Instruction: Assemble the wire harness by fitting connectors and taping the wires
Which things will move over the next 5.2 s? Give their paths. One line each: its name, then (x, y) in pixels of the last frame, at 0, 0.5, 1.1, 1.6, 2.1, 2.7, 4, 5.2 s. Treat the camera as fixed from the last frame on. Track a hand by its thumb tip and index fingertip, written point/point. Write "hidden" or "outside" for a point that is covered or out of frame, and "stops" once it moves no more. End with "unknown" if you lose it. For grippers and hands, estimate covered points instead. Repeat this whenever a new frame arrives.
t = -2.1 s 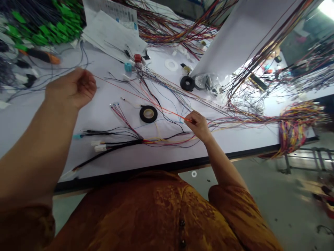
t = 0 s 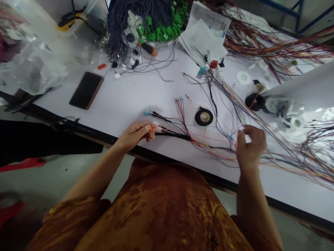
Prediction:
orange wire with orange connector: (198, 139) (179, 138) (188, 140) (189, 142) (190, 141) (169, 132) (151, 126) (153, 129)
left hand: (152, 126)/(155, 128) (149, 128)/(150, 134) (165, 136)/(168, 135) (166, 137)/(167, 138) (167, 137)/(167, 139) (154, 119)/(156, 125) (149, 118)/(152, 123) (149, 126)/(150, 129)
right hand: (236, 132)/(237, 129) (178, 124)/(178, 125) (181, 121)/(180, 121) (177, 123)/(175, 120) (184, 114)/(187, 115) (163, 114)/(163, 116) (157, 124)/(156, 128) (157, 127)/(156, 133)

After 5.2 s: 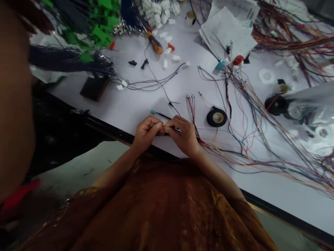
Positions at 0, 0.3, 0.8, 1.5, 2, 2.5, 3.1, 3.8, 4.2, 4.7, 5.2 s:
black tape roll with tan core: (217, 117) (217, 117) (217, 117) (179, 118) (180, 114) (175, 111) (160, 123) (171, 106) (180, 113) (180, 105) (190, 112)
orange wire with orange connector: (164, 128) (160, 124) (177, 126) (164, 116) (163, 118) (163, 119) (152, 111) (161, 114) (164, 114) (171, 127) (175, 129)
multicolored wire harness with black taped branches: (199, 141) (199, 140) (202, 142) (201, 142) (190, 139) (196, 140) (199, 139) (202, 138) (206, 141) (210, 142) (215, 144)
left hand: (161, 125)/(160, 127) (156, 121)/(159, 120) (152, 116)/(156, 117) (156, 111)/(158, 114) (149, 110)/(152, 115) (150, 107)/(151, 111) (150, 103)/(151, 108) (156, 112)/(155, 113) (160, 114)/(160, 109) (174, 124)/(175, 125) (177, 126)/(176, 127)
right hand: (168, 126)/(167, 132) (164, 126)/(162, 128) (210, 118)/(208, 117) (180, 109)/(176, 107) (187, 106)/(182, 103) (180, 103)/(176, 103) (158, 133)/(157, 121) (169, 116)/(178, 104) (185, 115)/(188, 107) (181, 126)/(186, 114) (188, 125)/(193, 116)

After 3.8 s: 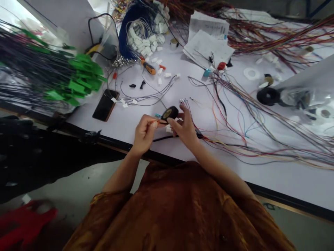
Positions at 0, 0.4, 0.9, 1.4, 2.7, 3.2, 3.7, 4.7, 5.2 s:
black tape roll with tan core: (170, 114) (179, 119) (177, 112) (188, 117) (192, 128) (187, 129) (197, 122) (214, 110) (214, 110)
orange wire with orange connector: (161, 122) (163, 122) (169, 131) (172, 132) (164, 121) (169, 122) (160, 120) (171, 127) (159, 126)
multicolored wire harness with black taped branches: (201, 137) (206, 140) (209, 139) (214, 140) (222, 144) (219, 143) (203, 136) (206, 140) (201, 144)
left hand: (157, 121)/(157, 123) (161, 122)/(161, 119) (174, 129)/(175, 129) (176, 130)/(177, 131) (179, 123)/(179, 126) (184, 129)/(182, 131) (175, 124)/(174, 129) (168, 128)/(169, 126) unknown
right hand: (169, 123)/(175, 112) (183, 120)/(185, 113) (181, 129)/(184, 119) (186, 128)/(190, 120) (187, 135)/(189, 117) (183, 132)/(182, 127) (171, 158)/(172, 162) (185, 128)/(185, 123) (213, 151)/(211, 151)

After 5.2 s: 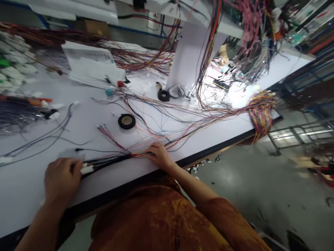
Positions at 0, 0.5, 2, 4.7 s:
right hand: (144, 154)/(144, 155) (158, 134)/(154, 134) (131, 102)/(130, 101) (195, 116)/(193, 114)

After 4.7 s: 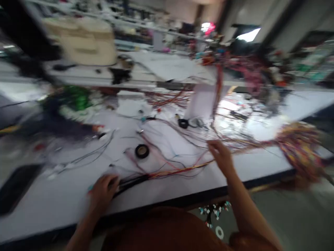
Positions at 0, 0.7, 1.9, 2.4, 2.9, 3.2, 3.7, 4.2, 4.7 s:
blue and white wire with white connector: hidden hidden outside outside (135, 214) (162, 210) (164, 203) (167, 199) (166, 200)
left hand: (126, 172)/(129, 170) (112, 159)/(114, 158) unknown
right hand: (207, 148)/(205, 146) (186, 158)/(185, 158) (58, 124)/(70, 133) (87, 127)/(94, 129) (186, 194)/(185, 195) (183, 166)/(181, 166) (181, 168)/(179, 169) (178, 165)/(174, 162) (180, 161)/(177, 160)

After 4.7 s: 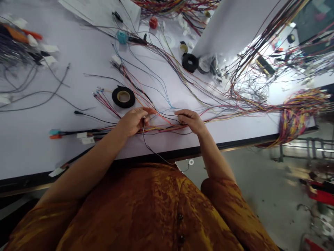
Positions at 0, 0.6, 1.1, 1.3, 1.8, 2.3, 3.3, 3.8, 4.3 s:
multicolored wire harness with black taped branches: (137, 131) (137, 131) (137, 131) (137, 131) (137, 131) (137, 131) (126, 131) stops
blue and white wire with white connector: (158, 155) (157, 155) (157, 154) (158, 154) (148, 143) (117, 153) (55, 169) (72, 166) (72, 171)
left hand: (150, 116)/(154, 112) (150, 115)/(151, 113) (150, 115)/(151, 109) (149, 115)/(153, 109) (119, 97)/(120, 85) (49, 124)/(42, 110) outside/(13, 143) (11, 151)/(23, 147) (18, 153)/(30, 150)
right hand: (179, 118)/(175, 115) (174, 122)/(173, 123) (171, 120)/(169, 118) (170, 121)/(168, 121) (168, 123)/(165, 125) (160, 120)/(158, 116) (26, 139)/(34, 140) (32, 151)/(46, 151) (36, 152)/(52, 154)

